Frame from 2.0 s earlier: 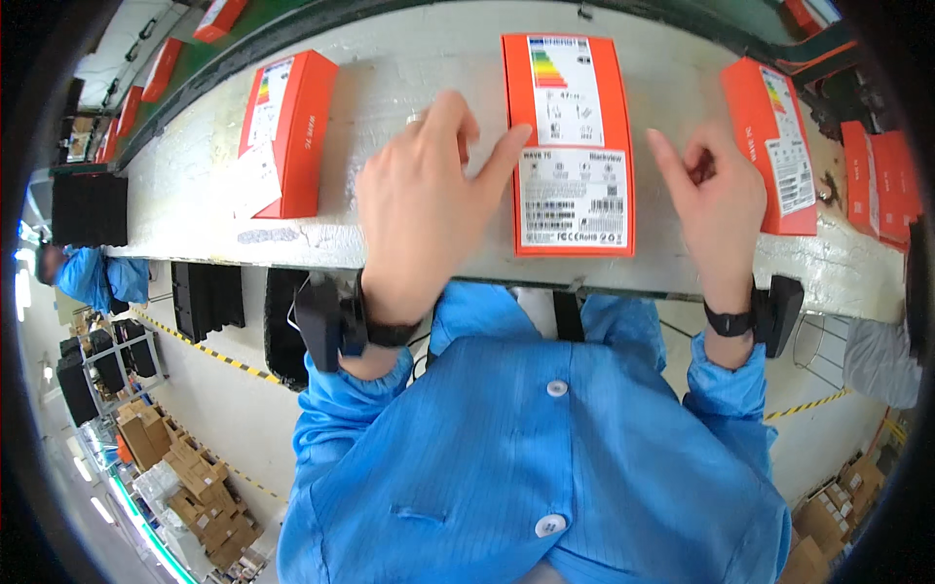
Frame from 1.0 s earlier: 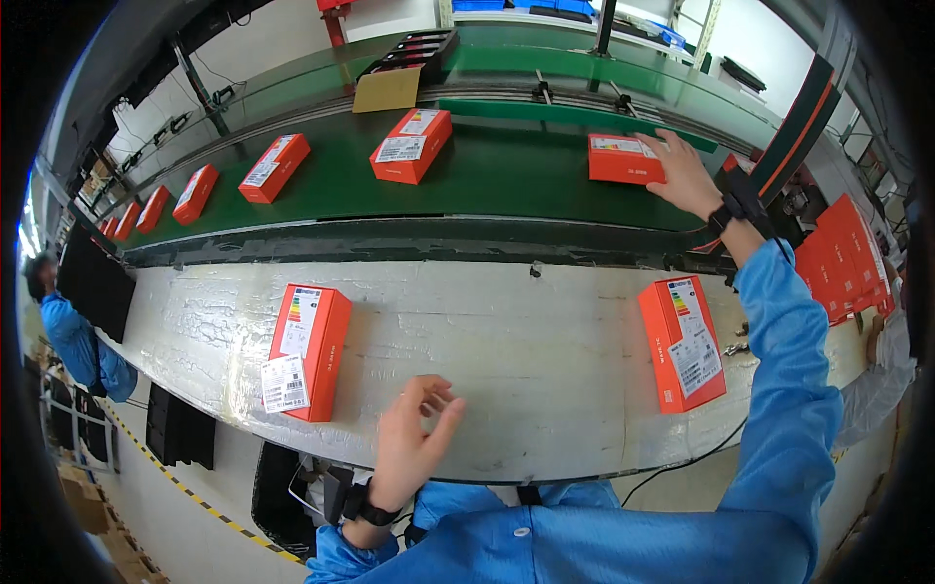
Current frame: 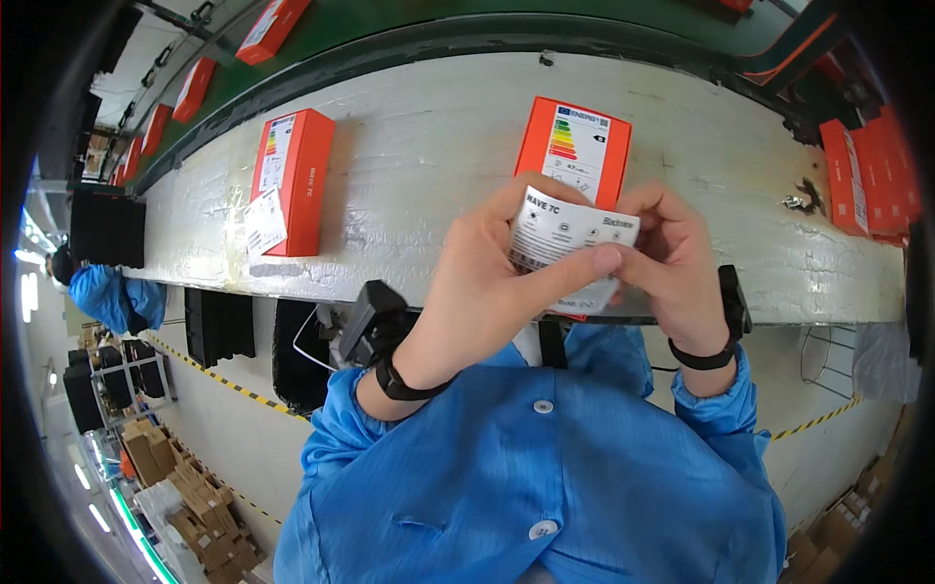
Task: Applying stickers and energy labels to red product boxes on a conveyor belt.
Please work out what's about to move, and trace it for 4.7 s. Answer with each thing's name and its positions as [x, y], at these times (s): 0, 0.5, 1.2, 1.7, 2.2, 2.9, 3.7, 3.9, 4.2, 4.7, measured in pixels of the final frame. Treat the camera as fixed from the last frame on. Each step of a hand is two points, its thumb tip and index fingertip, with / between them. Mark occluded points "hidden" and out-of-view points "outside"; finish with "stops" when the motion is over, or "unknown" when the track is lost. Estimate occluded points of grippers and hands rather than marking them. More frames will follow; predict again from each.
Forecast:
red product box: [570, 182] [570, 182] [570, 182] [570, 182] [570, 182] [570, 182] [570, 182] [582, 206] [597, 198] [681, 187]
white barcode sticker: [573, 248] [556, 274] [539, 262] [528, 253] [600, 239] [588, 254] [584, 255] [584, 255] [594, 249] [601, 237]
left hand: [590, 257]/[567, 202] [584, 270]/[571, 229] [337, 306]/[338, 295] [330, 331]/[325, 350] [525, 281]/[508, 245] [549, 245]/[535, 257] [543, 250]/[527, 254] [556, 249]/[504, 259] [589, 51]/[548, 23] outside
right hand: [615, 245]/[613, 229] [639, 249]/[614, 246] [592, 249]/[593, 246] [535, 293]/[547, 265] [638, 272]/[645, 261] [633, 262]/[637, 271] [628, 256]/[636, 266] [618, 268]/[649, 280] [514, 335]/[532, 235] [643, 279]/[640, 192]

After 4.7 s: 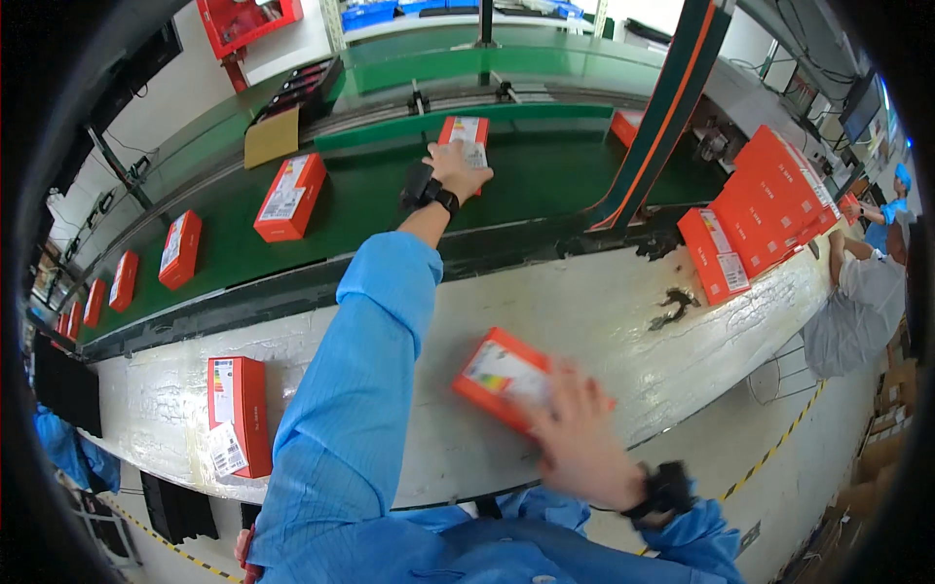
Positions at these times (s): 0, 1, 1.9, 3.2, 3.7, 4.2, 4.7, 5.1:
red product box: [529, 388] [509, 205] hidden hidden hidden hidden hidden hidden
red product box: [463, 149] [439, 404] stops
white barcode sticker: [470, 450] [477, 430] hidden hidden hidden hidden hidden hidden
white barcode sticker: [469, 155] [472, 435] [441, 468] [444, 427] [452, 426] [455, 425] [456, 426] [465, 446]
left hand: [487, 173]/[460, 149] [488, 463]/[427, 399] [465, 451]/[462, 431] [416, 441]/[413, 432] [429, 432]/[423, 434] [429, 435]/[422, 438] [424, 416]/[386, 415] [450, 328]/[424, 320]
right hand: [532, 448]/[506, 391] [498, 414]/[500, 417] [500, 423]/[495, 423] [495, 413]/[496, 415] [488, 415]/[501, 421] [491, 419]/[503, 424] [495, 406]/[516, 409] [510, 413]/[548, 346]

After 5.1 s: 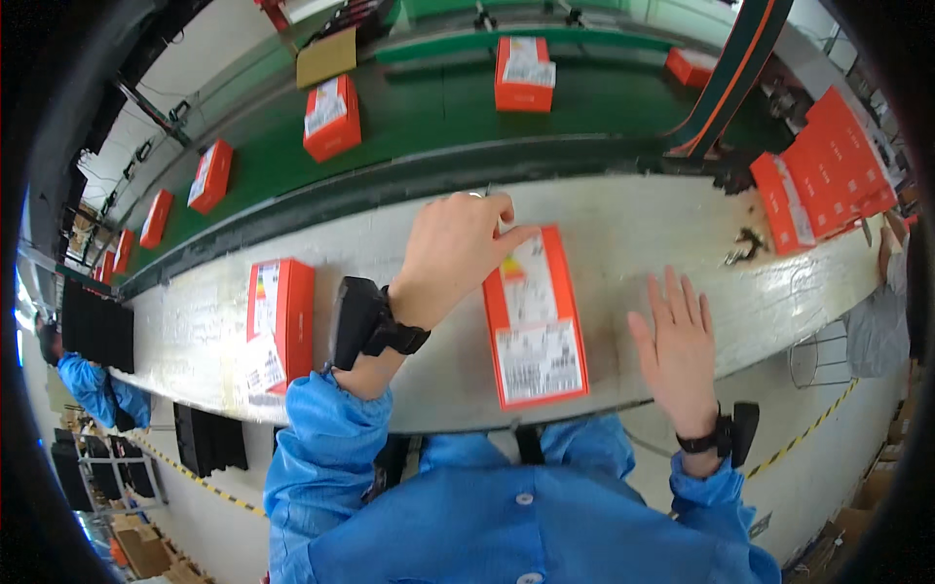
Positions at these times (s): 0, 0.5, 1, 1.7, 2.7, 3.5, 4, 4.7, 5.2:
red product box: [533, 315] [624, 304] [603, 61] [603, 61] hidden hidden hidden hidden hidden
red product box: [523, 74] [535, 64] [459, 197] [522, 293] [522, 293] [522, 293] [522, 293] [522, 293] [531, 292]
white barcode sticker: [538, 361] [654, 324] [609, 30] hidden hidden hidden hidden hidden hidden
white barcode sticker: [529, 72] [546, 73] [437, 223] [526, 376] [449, 437] [513, 336] [517, 337] [519, 337] [539, 324]
left hand: [527, 232]/[498, 223] [562, 99]/[533, 67] [466, 252]/[425, 197] [552, 363]/[551, 343] [462, 430]/[431, 448] [493, 328]/[487, 330] [494, 326]/[488, 334] [498, 331]/[484, 335] [521, 230]/[489, 222]
right hand: [590, 326]/[635, 256] [630, 361]/[608, 303] [561, 152]/[569, 149] [596, 312]/[582, 316] [522, 403]/[530, 401] [576, 313]/[578, 319] [564, 315]/[570, 327] [560, 324]/[570, 334] [495, 398]/[490, 331]

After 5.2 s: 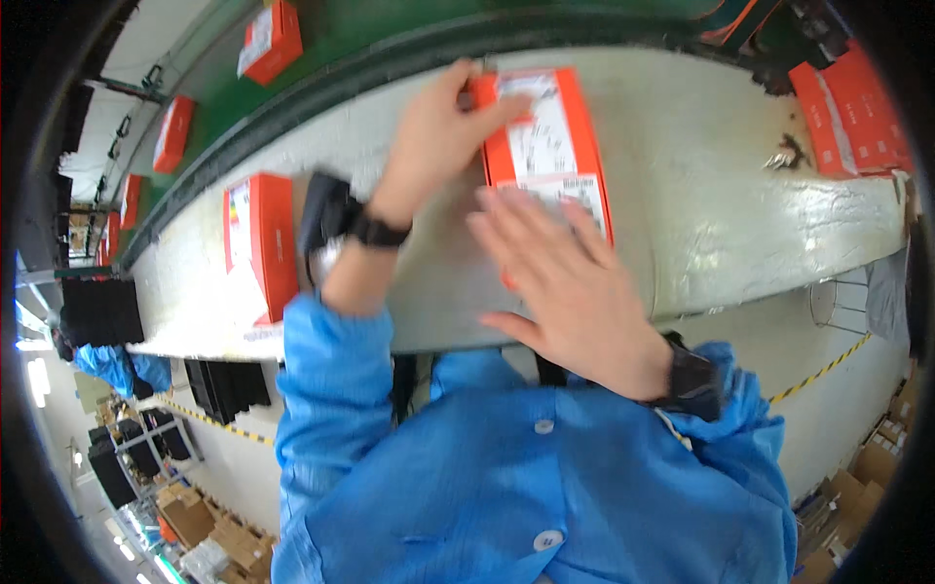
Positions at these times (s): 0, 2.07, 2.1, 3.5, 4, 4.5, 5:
white barcode sticker: hidden [530, 244] [529, 244] [535, 242] [571, 190] [566, 218] [567, 217]
left hand: [527, 102]/[488, 98] [557, 245]/[545, 201] [556, 245]/[544, 197] [290, 389]/[270, 402] [517, 232]/[506, 229] [522, 243]/[509, 253] [524, 245]/[508, 253]
right hand: [505, 308]/[493, 222] [601, 193]/[589, 204] [601, 196]/[590, 206] [573, 268]/[562, 225] [619, 195]/[623, 203] [606, 207]/[619, 223] [607, 211]/[615, 222]

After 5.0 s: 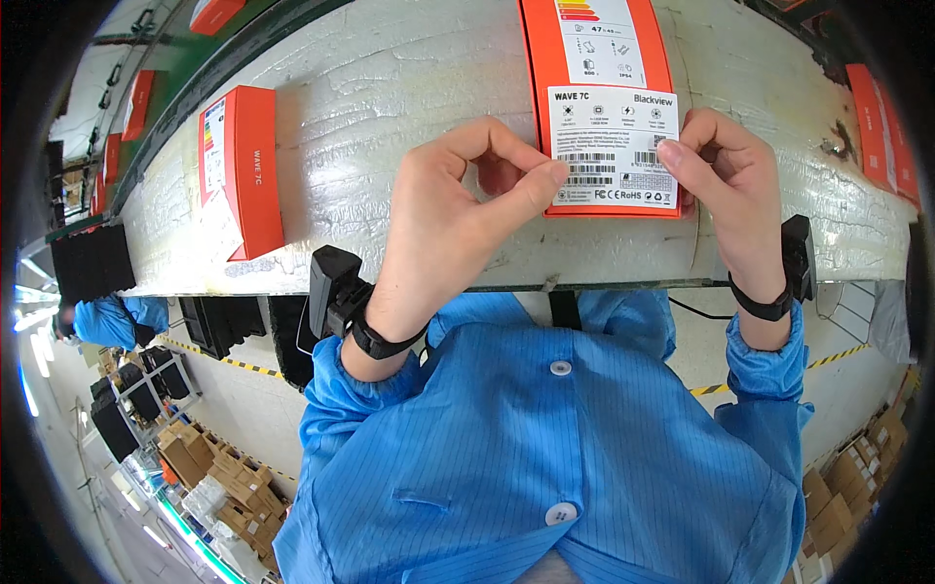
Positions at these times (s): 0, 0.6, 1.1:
red product box: [602, 93] [607, 84] [623, 104]
left hand: [558, 174]/[536, 181] outside outside
right hand: [662, 149]/[667, 164] [521, 230]/[527, 112] [656, 208]/[636, 106]

